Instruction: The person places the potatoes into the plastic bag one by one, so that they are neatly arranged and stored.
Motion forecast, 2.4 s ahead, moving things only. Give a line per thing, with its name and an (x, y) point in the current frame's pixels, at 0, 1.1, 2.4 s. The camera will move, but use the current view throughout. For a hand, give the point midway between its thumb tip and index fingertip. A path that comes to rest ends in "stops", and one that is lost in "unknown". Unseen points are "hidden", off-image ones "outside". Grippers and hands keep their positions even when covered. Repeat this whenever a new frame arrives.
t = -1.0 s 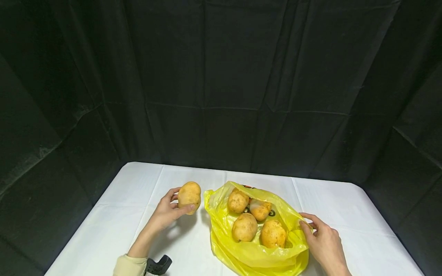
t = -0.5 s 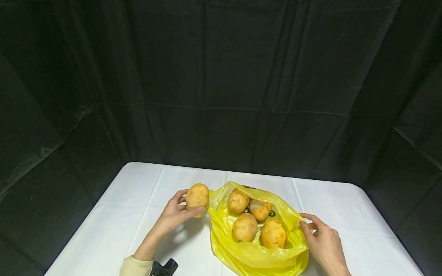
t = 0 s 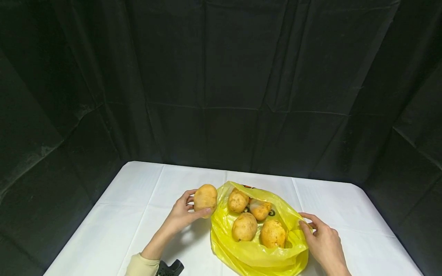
yellow potato: (205, 200) (220, 202) (223, 212)
left hand: (214, 197) (227, 199) (231, 208)

